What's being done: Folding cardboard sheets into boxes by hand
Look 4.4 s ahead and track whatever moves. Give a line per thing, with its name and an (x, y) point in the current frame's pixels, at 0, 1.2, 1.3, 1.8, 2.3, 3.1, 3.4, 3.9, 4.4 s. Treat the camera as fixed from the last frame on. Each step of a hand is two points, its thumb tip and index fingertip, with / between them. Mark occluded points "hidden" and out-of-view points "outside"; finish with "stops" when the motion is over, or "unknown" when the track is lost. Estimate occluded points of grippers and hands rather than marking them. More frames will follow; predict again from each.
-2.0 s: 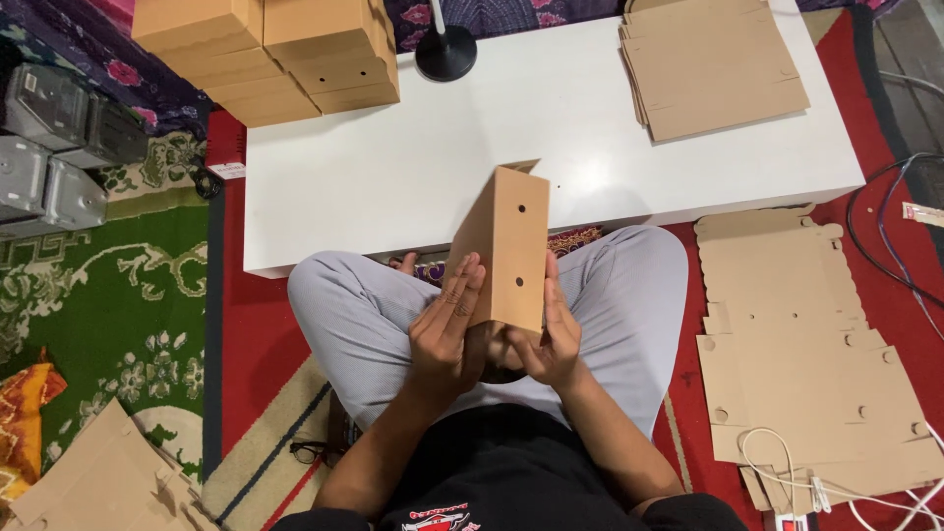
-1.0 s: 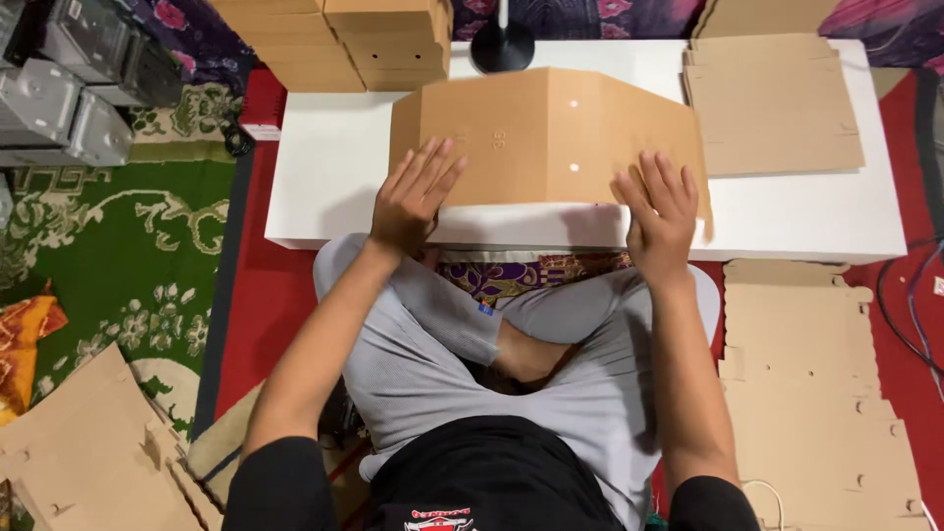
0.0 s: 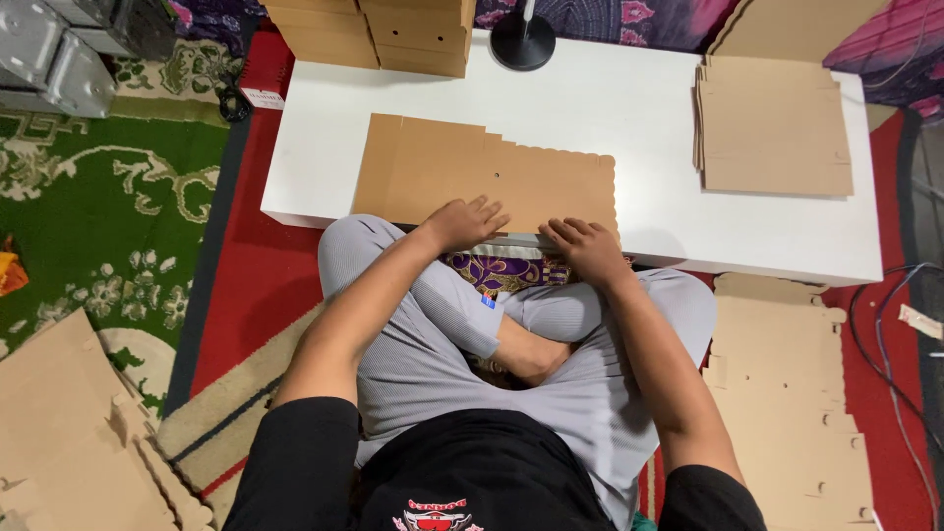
brown cardboard box blank: (487, 178) (475, 165) stops
left hand: (493, 235)/(508, 216) (463, 223)/(492, 205) (459, 233)/(495, 207) (468, 226)/(499, 208) (464, 234)/(496, 217) (498, 255)/(511, 217) (507, 259)/(519, 220) stops
right hand: (558, 239)/(542, 227) (576, 230)/(573, 212) (585, 232)/(573, 210) (589, 224)/(582, 217) (593, 232)/(585, 231) (542, 246)/(541, 224) (539, 249)/(535, 227) (574, 238)/(578, 236) (557, 246)/(557, 231)

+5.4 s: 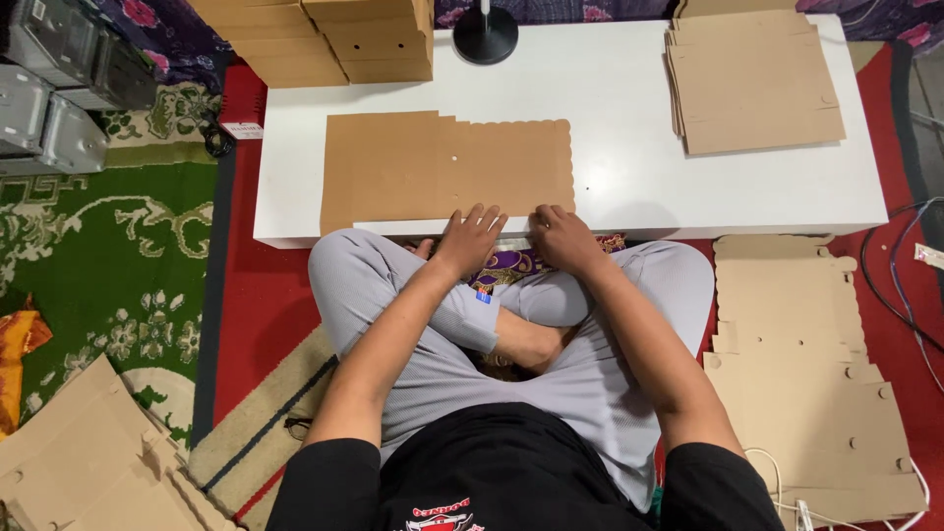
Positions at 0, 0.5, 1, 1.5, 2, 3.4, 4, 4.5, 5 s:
brown cardboard box blank: (447, 167) (448, 165) (448, 165) (449, 164) (451, 169) (467, 163) (467, 166) (467, 161) (474, 165)
left hand: (495, 247)/(505, 215) (491, 247)/(504, 216) (492, 243)/(505, 214) (496, 234)/(501, 203) (496, 227)/(503, 205) (498, 225)/(495, 194) (491, 237)/(507, 195) (492, 223)/(500, 203) (505, 242)/(511, 198)
right hand: (538, 234)/(537, 222) (568, 221)/(569, 215) (558, 219)/(557, 198) (561, 200)/(580, 175) (560, 199)/(575, 178) (562, 191)/(570, 162) (546, 228)/(541, 193) (561, 205)/(568, 175) (543, 223)/(541, 188)

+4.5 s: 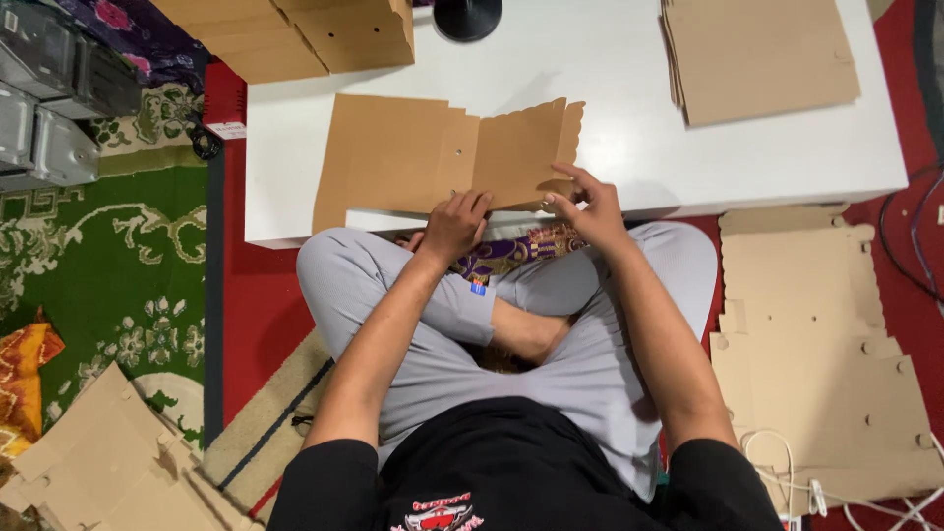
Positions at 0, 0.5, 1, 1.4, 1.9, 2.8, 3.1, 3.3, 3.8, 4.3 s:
left hand: (483, 217)/(489, 196) (497, 235)/(500, 191) (490, 224)/(498, 197) (483, 203)/(490, 193) (478, 200)/(494, 182) (477, 198)/(502, 183) (479, 198)/(504, 183) (480, 202)/(504, 184) stops
right hand: (550, 197)/(556, 165) (530, 217)/(527, 181) (531, 225)/(528, 193) (533, 225)/(534, 192) (527, 216)/(530, 191) (527, 196)/(556, 169) (531, 198)/(553, 174) (534, 199)/(557, 165) (544, 198)/(561, 163) (538, 202)/(553, 160)

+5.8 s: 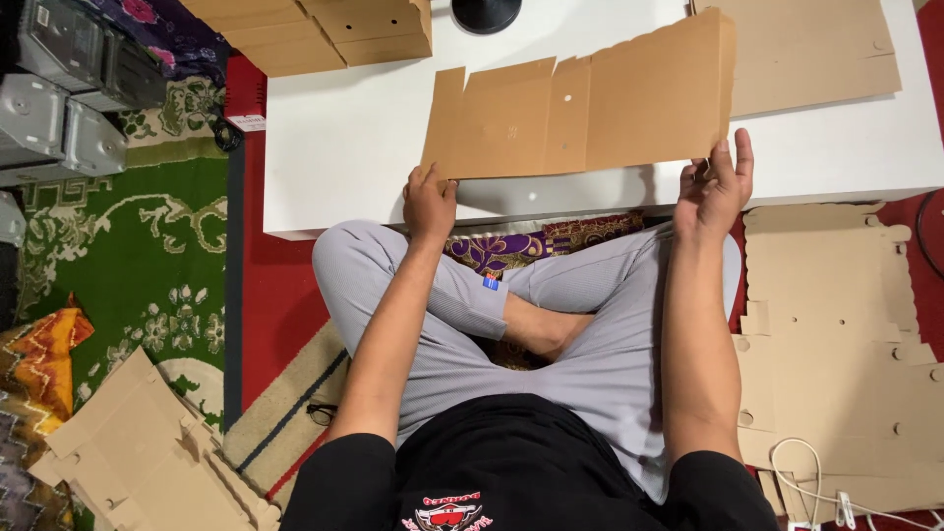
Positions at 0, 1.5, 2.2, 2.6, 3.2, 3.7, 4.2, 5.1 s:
brown cardboard box blank: (572, 112) (559, 132) (550, 128) (550, 129) (553, 151) (477, 162) (522, 174) (525, 151)
left hand: (453, 185)/(437, 166) (437, 188)/(437, 177) (490, 214)/(471, 162) (491, 214)/(475, 162) (452, 184)/(477, 175) (423, 180)/(430, 174) (462, 194)/(450, 163) (479, 195)/(466, 170)
right hand: (721, 140)/(742, 134) (700, 142)/(715, 134) (689, 149)/(711, 132) (681, 156)/(707, 130) (724, 159)/(734, 128) (616, 168)/(629, 133) (586, 190)/(594, 159) (594, 160)/(601, 139)

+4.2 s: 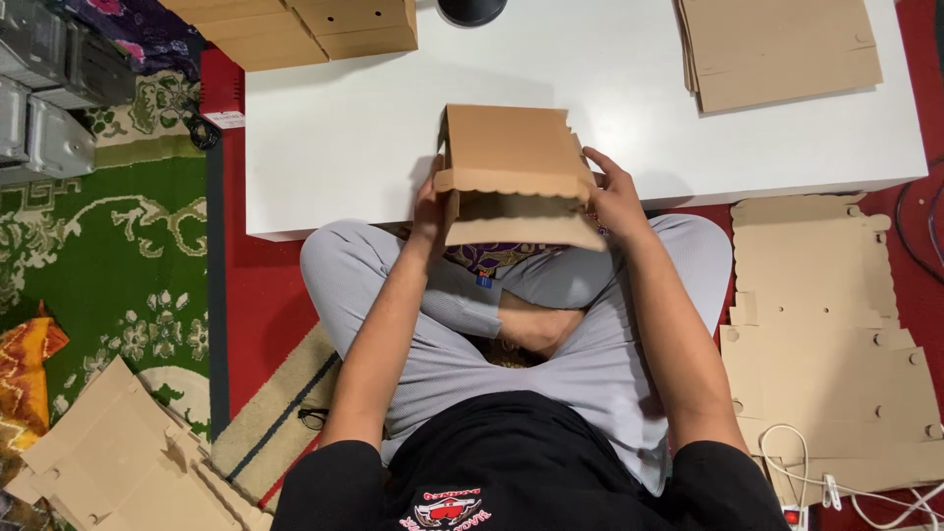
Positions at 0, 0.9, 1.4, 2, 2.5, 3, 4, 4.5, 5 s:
brown cardboard box blank: (513, 170) (516, 145) (515, 149) (519, 157) (503, 145) (539, 126) (530, 137) (536, 122) (537, 125)
left hand: (452, 191)/(439, 159) (469, 190)/(455, 165) (465, 185)/(462, 156) (462, 175)/(463, 171) (451, 172)/(447, 165) (473, 183)/(477, 185) (471, 195)/(456, 170) (488, 203)/(481, 181) (487, 199)/(483, 184)
right hand: (579, 185)/(586, 153) (589, 155)/(594, 133) (554, 200)/(558, 169) (558, 181)/(562, 187) (562, 188)/(545, 174) (576, 170)/(571, 161) (537, 221)/(552, 170) (560, 203)/(563, 160) (560, 197)/(557, 184)

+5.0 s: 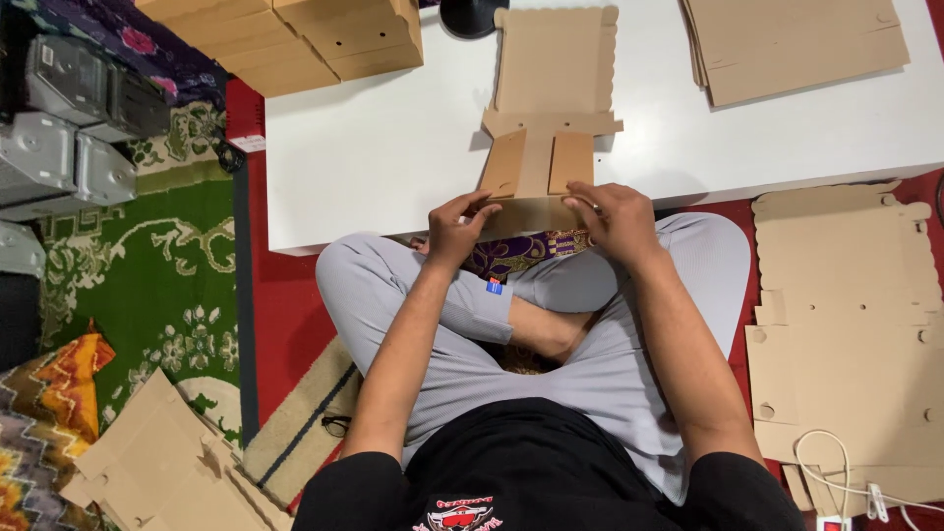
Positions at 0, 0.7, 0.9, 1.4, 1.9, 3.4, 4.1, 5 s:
brown cardboard box blank: (544, 130) (534, 137) (533, 139) (531, 131) (533, 141) (523, 170) (536, 174) (526, 204)
left hand: (498, 206)/(493, 191) (493, 203)/(488, 186) (492, 200)/(488, 186) (483, 201)/(481, 189) (488, 196)/(482, 191) (474, 168)/(456, 163) (498, 170)/(480, 162) (476, 157)/(479, 179)
right hand: (570, 201)/(567, 188) (569, 203)/(565, 190) (568, 201)/(565, 191) (565, 203)/(566, 201) (568, 202)/(569, 201) (587, 164)/(614, 145) (571, 165)/(590, 145) (567, 150)/(566, 154)

